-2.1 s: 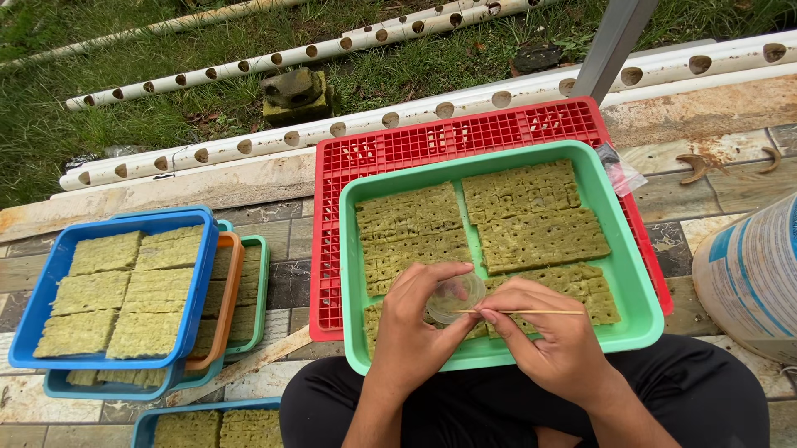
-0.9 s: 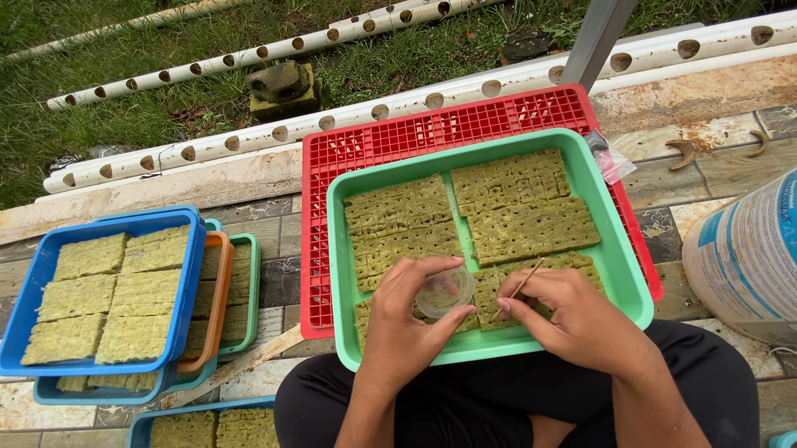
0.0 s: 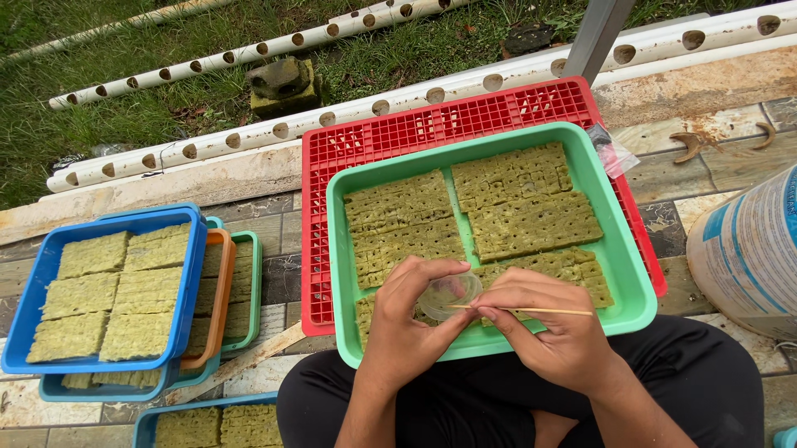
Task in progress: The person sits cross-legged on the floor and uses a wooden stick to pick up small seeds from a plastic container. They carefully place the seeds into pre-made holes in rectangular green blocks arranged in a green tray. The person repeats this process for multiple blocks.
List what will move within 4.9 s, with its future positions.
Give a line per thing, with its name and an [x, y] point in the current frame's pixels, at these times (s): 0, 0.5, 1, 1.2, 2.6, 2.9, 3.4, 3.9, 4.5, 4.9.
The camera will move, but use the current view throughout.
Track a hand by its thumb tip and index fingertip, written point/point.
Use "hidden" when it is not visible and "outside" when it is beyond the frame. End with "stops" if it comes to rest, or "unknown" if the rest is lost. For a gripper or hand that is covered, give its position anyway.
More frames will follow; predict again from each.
thin wooden stick: [521, 310] [536, 305] [547, 279] [548, 278] [541, 276] [539, 286] [526, 292] [517, 289] stops
right hand: [483, 309]/[475, 306] [495, 305]/[484, 303] [521, 294]/[523, 307] [523, 294]/[525, 306] [516, 289]/[513, 291] [509, 299]/[510, 301] [502, 303]/[503, 304] [608, 248]/[613, 228] [632, 154]/[631, 160] [621, 156]/[627, 155]

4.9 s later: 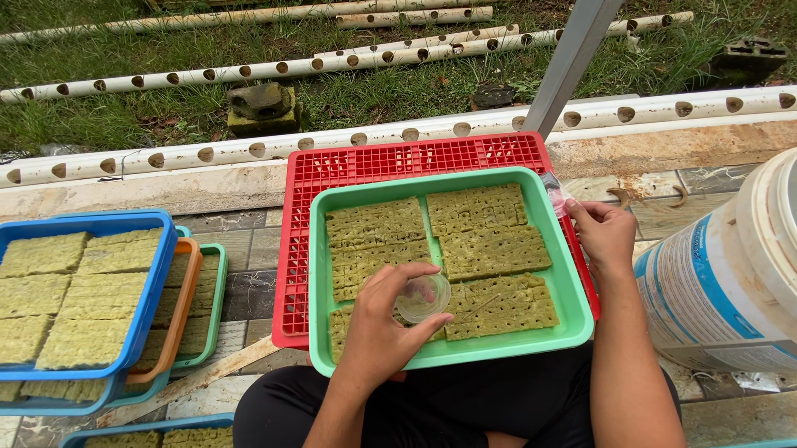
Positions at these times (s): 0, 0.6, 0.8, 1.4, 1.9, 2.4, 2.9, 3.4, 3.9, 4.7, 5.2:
small clear plastic cup: [421, 296] [453, 240] [450, 241] [427, 278] stops
small clear zip bag of seeds: [557, 197] [597, 216] [558, 220] [474, 241] [478, 249] [464, 251] [456, 230] [463, 230] [458, 238] [458, 241] [456, 244]
left hand: [454, 317]/[439, 273] [486, 265]/[469, 211] [478, 265]/[467, 213] [442, 305]/[434, 258] [440, 307]/[432, 247] [452, 250]/[458, 236] [445, 235]/[447, 231] [452, 240]/[452, 232] [444, 234]/[443, 231] [450, 242]/[445, 230] [444, 236]/[446, 227]
right hand: [566, 203]/[571, 203] [607, 201]/[605, 208] [572, 218]/[574, 207] [493, 230]/[488, 223] [494, 241]/[484, 231] [475, 247]/[464, 228] [472, 228]/[480, 227] [460, 232]/[460, 240] [454, 250]/[461, 229] [446, 255]/[449, 220] [448, 256]/[451, 229]

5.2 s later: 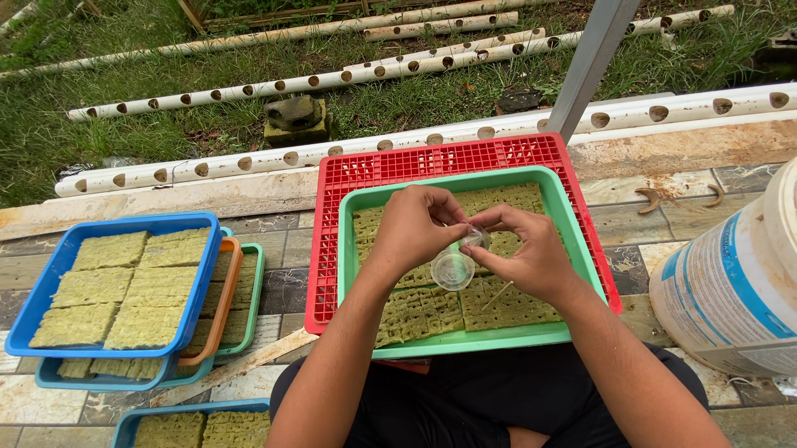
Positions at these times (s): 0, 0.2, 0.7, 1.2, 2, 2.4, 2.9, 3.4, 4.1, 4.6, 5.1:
small clear zip bag of seeds: [474, 238] [476, 240] [469, 241] [475, 241] [479, 258] [477, 259] [463, 257] [475, 272] [471, 266] [463, 260] [468, 253]
left hand: [464, 231]/[466, 223] [465, 229]/[477, 217] [461, 230]/[468, 226] [463, 237]/[467, 231] [453, 293]/[447, 250] [456, 296]/[449, 254] [454, 277]/[461, 256] [460, 274]/[469, 266] [458, 275]/[467, 274] [458, 273]/[466, 275] [458, 267]/[470, 263]
right hand: [467, 249]/[470, 224] [470, 249]/[473, 225] [464, 258]/[467, 212] [467, 252]/[465, 228] [471, 268]/[461, 250] [468, 270]/[462, 255] [468, 267]/[459, 250] [461, 260]/[448, 256] [466, 288]/[455, 253] [462, 280]/[455, 245] [464, 266]/[456, 249]

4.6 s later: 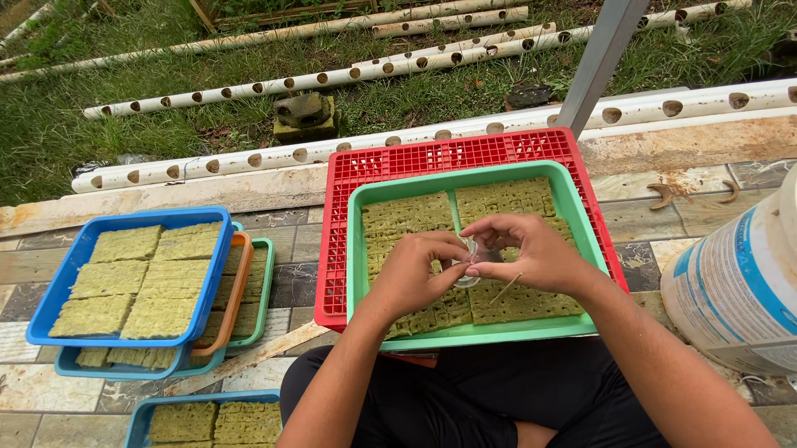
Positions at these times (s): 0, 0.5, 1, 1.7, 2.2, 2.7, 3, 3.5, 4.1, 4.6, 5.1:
small clear zip bag of seeds: [472, 253] [476, 247] [491, 247] [483, 258] [478, 261] stops
left hand: [466, 266]/[475, 268] [467, 260]/[479, 256] [446, 276]/[444, 240] [460, 290]/[449, 250] stops
right hand: [470, 273]/[464, 238] [472, 259]/[465, 242] [482, 255]/[473, 242] [478, 265]/[477, 255] [474, 268]/[479, 259] [475, 269]/[480, 262] [477, 269]/[480, 261] [476, 270]/[477, 262] [477, 269]/[478, 261] [476, 266]/[474, 259] [483, 271]/[476, 262]

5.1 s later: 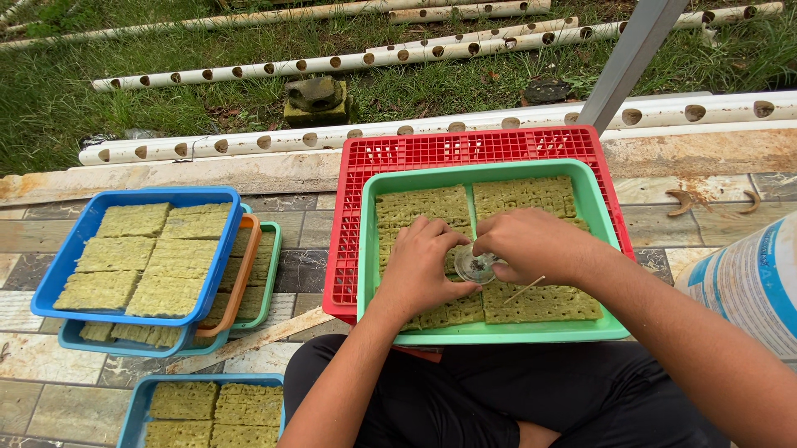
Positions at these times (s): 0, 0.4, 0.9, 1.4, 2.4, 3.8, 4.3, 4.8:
small clear zip bag of seeds: [491, 258] [490, 261] [492, 259] [494, 256] [494, 255] [493, 250] [498, 247] [496, 242]
left hand: [473, 286]/[466, 246] [474, 287]/[466, 246] [475, 286]/[466, 247] [475, 286]/[465, 247] [477, 290]/[465, 247] [467, 262]/[466, 259] [468, 258]/[467, 257] [484, 243]/[485, 242]
right hand: [501, 268]/[493, 259] [501, 272]/[492, 261] [501, 270]/[488, 260] [494, 266]/[483, 256] [494, 265]/[487, 255] [486, 264]/[480, 253] [492, 265]/[482, 249] [501, 253]/[488, 238]

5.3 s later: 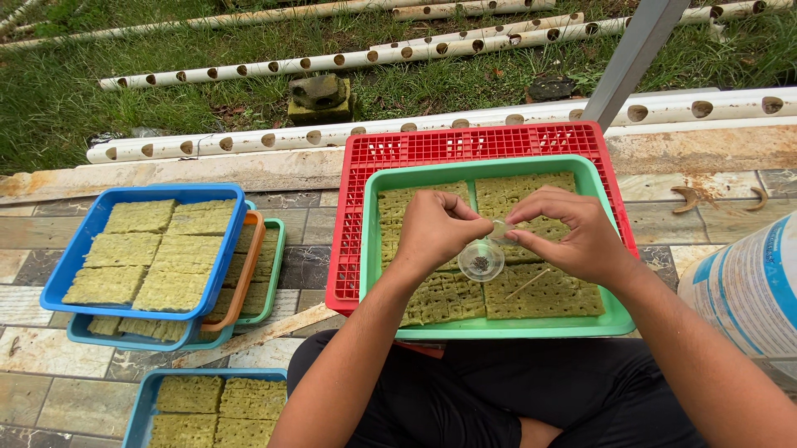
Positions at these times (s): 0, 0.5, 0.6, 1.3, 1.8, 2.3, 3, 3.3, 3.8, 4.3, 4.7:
small clear zip bag of seeds: [501, 231] [501, 226] [500, 225] [497, 221] [498, 219] [500, 222] [528, 200] [593, 134] [592, 155] [598, 167] [598, 167]
left hand: [485, 227]/[481, 227] [493, 222]/[497, 211] [492, 215]/[498, 210] [495, 212]/[497, 210] [485, 210]/[488, 207] [494, 214]/[495, 214] [491, 260]/[482, 222] [486, 295]/[474, 233] [486, 283]/[478, 239] [487, 280]/[477, 234] [479, 290]/[479, 238]
right hand: [507, 233]/[506, 227] [518, 204]/[514, 208] [518, 201]/[514, 206] [510, 203]/[509, 206] [512, 202]/[509, 207] [504, 205]/[504, 208] [548, 184]/[545, 185] [615, 126]/[614, 125] [601, 156]/[600, 155] [642, 165]/[633, 154] [524, 293]/[513, 287]

